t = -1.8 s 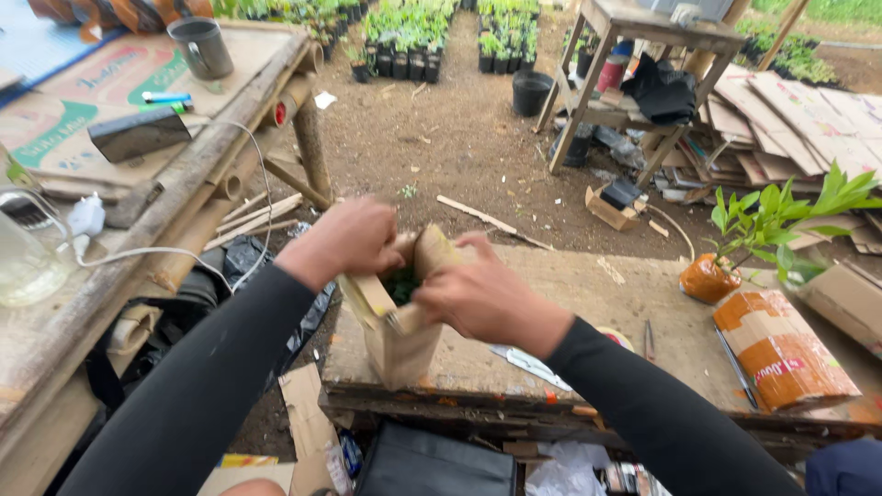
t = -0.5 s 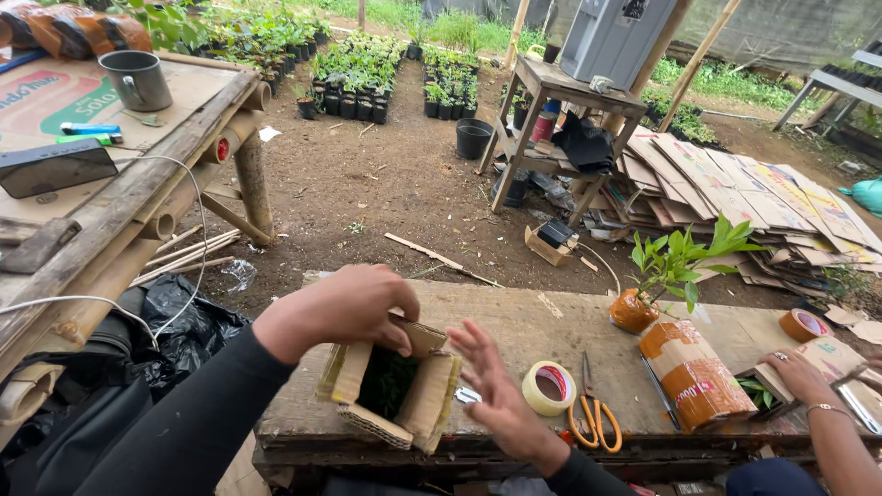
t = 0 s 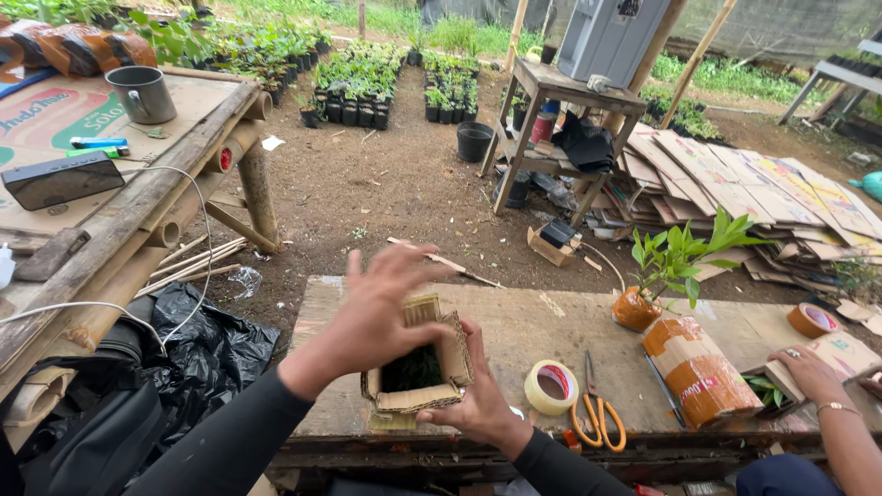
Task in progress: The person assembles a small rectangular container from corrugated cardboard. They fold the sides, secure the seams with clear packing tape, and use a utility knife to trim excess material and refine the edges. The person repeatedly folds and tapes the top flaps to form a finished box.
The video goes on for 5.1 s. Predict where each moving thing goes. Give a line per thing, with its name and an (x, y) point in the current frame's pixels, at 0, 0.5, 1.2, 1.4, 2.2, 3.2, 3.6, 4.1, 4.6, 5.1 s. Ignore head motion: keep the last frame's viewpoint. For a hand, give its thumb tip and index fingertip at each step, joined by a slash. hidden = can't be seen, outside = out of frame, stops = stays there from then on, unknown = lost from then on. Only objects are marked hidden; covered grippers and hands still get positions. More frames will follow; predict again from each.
small corrugated cardboard box: (416, 366) (382, 330) (397, 333) (395, 339) (415, 353) (423, 360) (386, 359) (408, 368) (419, 364) (401, 341)
left hand: (444, 335)/(445, 269) (374, 328)/(328, 265) (378, 319)/(358, 291) (364, 330)/(352, 296) (444, 392)/(367, 308) (430, 406)/(428, 355) (360, 321)/(372, 284) (397, 347)/(393, 298) (417, 336)/(403, 301) (396, 318)/(395, 304)
right hand: (422, 415)/(450, 314) (400, 331)/(412, 270) (414, 323)/(421, 285) (423, 335)/(428, 294) (450, 345)/(436, 313) (438, 320)/(423, 318) (384, 307)/(363, 311) (416, 313)/(396, 292) (427, 375)/(428, 308) (403, 343)/(410, 304)

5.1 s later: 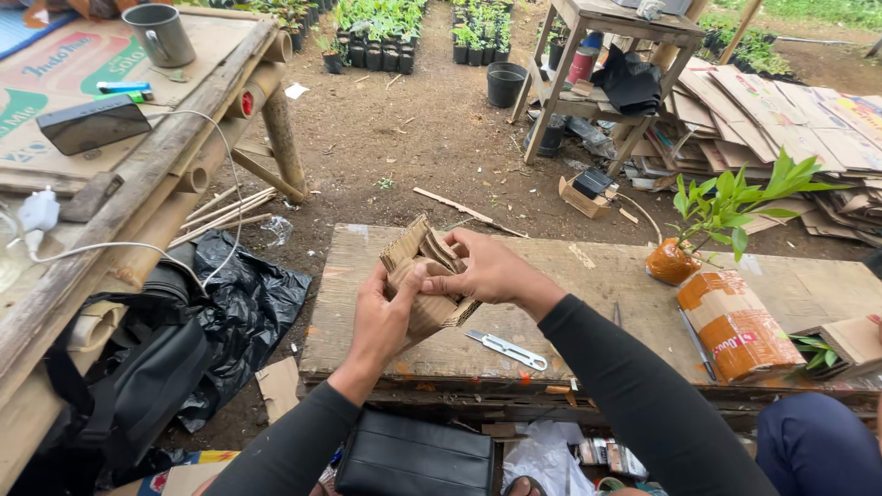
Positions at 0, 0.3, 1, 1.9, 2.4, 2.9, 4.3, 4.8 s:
small corrugated cardboard box: (425, 285) (428, 294) (399, 304) (405, 316) (403, 325) (415, 317) (414, 301) (436, 283)
left hand: (419, 262)/(418, 249) (421, 275)/(417, 261) (394, 289)/(398, 266) (370, 341)/(391, 250) (404, 322)/(399, 270) (369, 266)/(404, 265) (413, 247)/(390, 218) (431, 309)/(430, 251)
right hand: (426, 287)/(434, 250) (436, 267)/(445, 261) (426, 292)/(432, 276) (430, 306)/(424, 285) (431, 279)/(413, 279) (406, 273)/(412, 274) (410, 232)/(453, 201) (464, 229)/(463, 193)

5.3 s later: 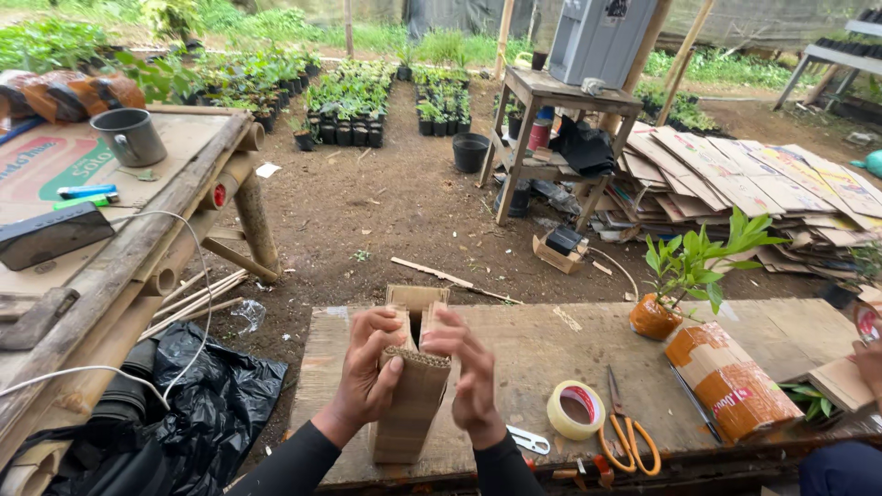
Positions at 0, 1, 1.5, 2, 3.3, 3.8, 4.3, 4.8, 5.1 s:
small corrugated cardboard box: (412, 375) (413, 372) (403, 376) (399, 383) (403, 391) (421, 377) (414, 377) (421, 381) (422, 389)
left hand: (403, 357)/(404, 341) (412, 350)/(390, 284) (381, 324)/(393, 305) (383, 332)/(392, 318) (385, 344)/(409, 326) (419, 302)/(403, 304) (392, 314)/(376, 313) (395, 330)/(379, 315) (421, 405)/(419, 357)
right hand: (464, 370)/(428, 341) (433, 315)/(426, 285) (430, 317)/(406, 299) (419, 335)/(405, 314) (432, 338)/(419, 302) (437, 335)/(447, 316) (461, 349)/(443, 319) (449, 343)/(451, 319) (432, 357)/(420, 318)

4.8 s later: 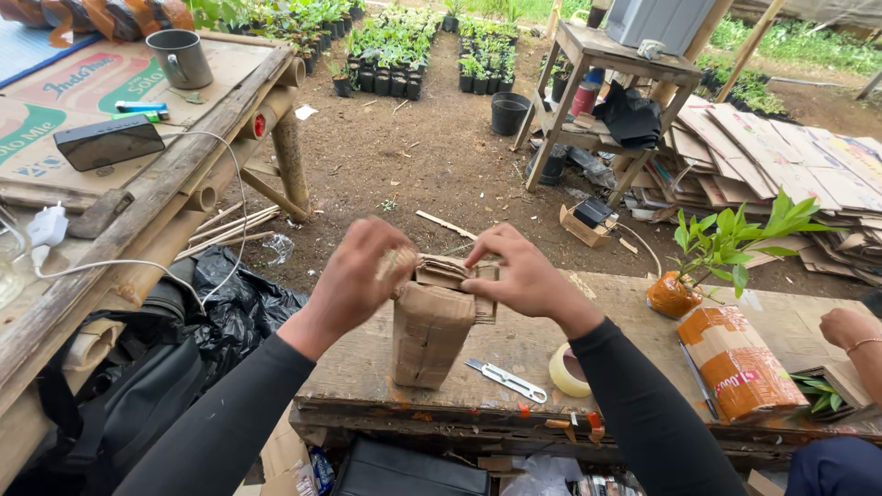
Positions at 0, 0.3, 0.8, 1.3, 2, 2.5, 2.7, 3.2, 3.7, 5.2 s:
small corrugated cardboard box: (434, 317) (434, 325) (449, 311) (450, 306) (433, 305) (446, 303) (448, 304) (439, 307) (441, 309) (486, 327)
left hand: (415, 266)/(402, 250) (432, 338)/(435, 294) (437, 369)/(420, 342) (446, 336)/(463, 266) (440, 355)/(426, 311) (446, 280)/(420, 256) (444, 282)/(421, 264) (432, 292)/(408, 273) (445, 306)/(383, 243) (473, 278)/(470, 259)
right hand: (465, 286)/(470, 265) (448, 297)/(440, 260) (465, 256)/(453, 262) (480, 279)/(492, 235) (464, 278)/(449, 268) (482, 272)/(480, 255) (480, 275)/(467, 262) (476, 294)/(450, 291) (467, 308)/(458, 299) (516, 285)/(499, 281)

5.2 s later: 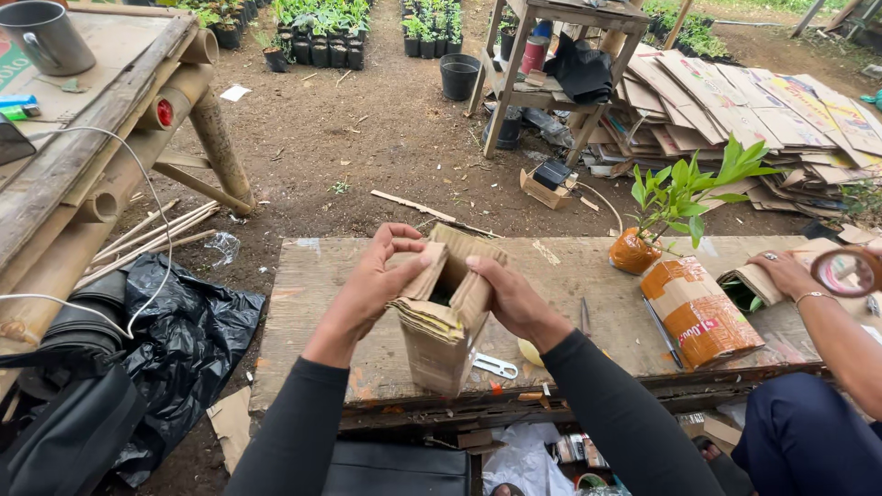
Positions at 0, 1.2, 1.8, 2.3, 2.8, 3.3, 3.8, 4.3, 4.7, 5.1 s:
small corrugated cardboard box: (444, 310) (438, 293) (436, 292) (440, 297) (441, 297) (445, 302) (448, 310) (375, 320) (417, 290) (410, 284)
roll of clear packing tape: (531, 351) (531, 351) (531, 351) (531, 351) (531, 351) (531, 351) (531, 351) (531, 351) (543, 337) (509, 199)
left hand: (424, 260)/(420, 240) (444, 295)/(435, 280) (433, 269)/(406, 241) (437, 285)/(409, 225) (440, 296)/(400, 247) (440, 298)/(415, 255) (438, 304)/(431, 275) (342, 318)/(325, 293) (421, 288)/(399, 267) (419, 273)/(390, 257)
right hand: (471, 263)/(454, 259) (463, 300)/(460, 273) (463, 263)/(458, 226) (464, 279)/(468, 232) (462, 255)/(448, 235) (458, 257)/(449, 249) (458, 253)/(438, 252) (413, 240)/(389, 254) (549, 362)/(544, 342) (545, 208)/(530, 197)

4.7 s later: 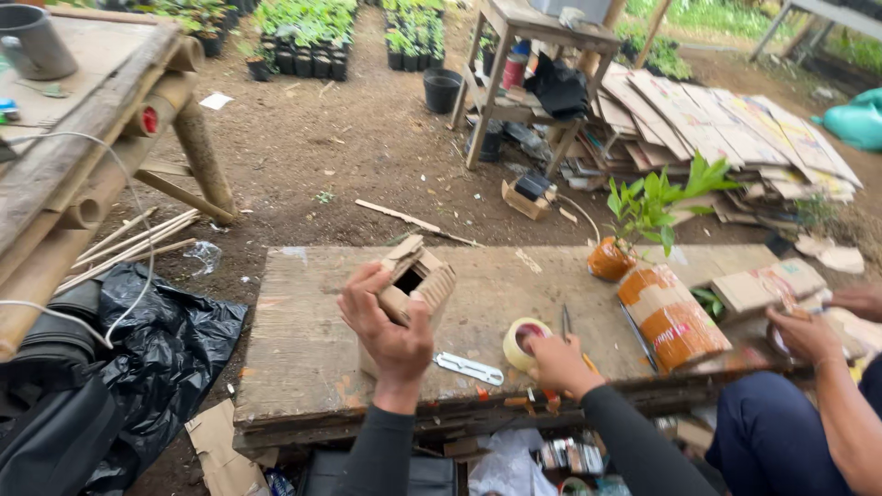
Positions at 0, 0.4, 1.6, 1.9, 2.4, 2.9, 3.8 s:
small corrugated cardboard box: (407, 296) (399, 291) (381, 330) (381, 330) (381, 330) (372, 333) (374, 340)
roll of clear packing tape: (526, 343) (495, 209) (312, 253) (311, 248) (283, 254) (280, 264) (372, 252)
left hand: (410, 294)/(389, 274) (408, 280)/(379, 264) (367, 177)/(360, 183) (365, 159)/(357, 166) (355, 237)/(354, 246) (365, 259)/(369, 275) (430, 272)/(364, 238)
right hand: (532, 368)/(527, 349) (528, 218)/(514, 207) (413, 192)/(407, 208) (409, 186)/(405, 210) (362, 226)/(384, 216) (389, 223)/(398, 210) (442, 185)/(407, 194)

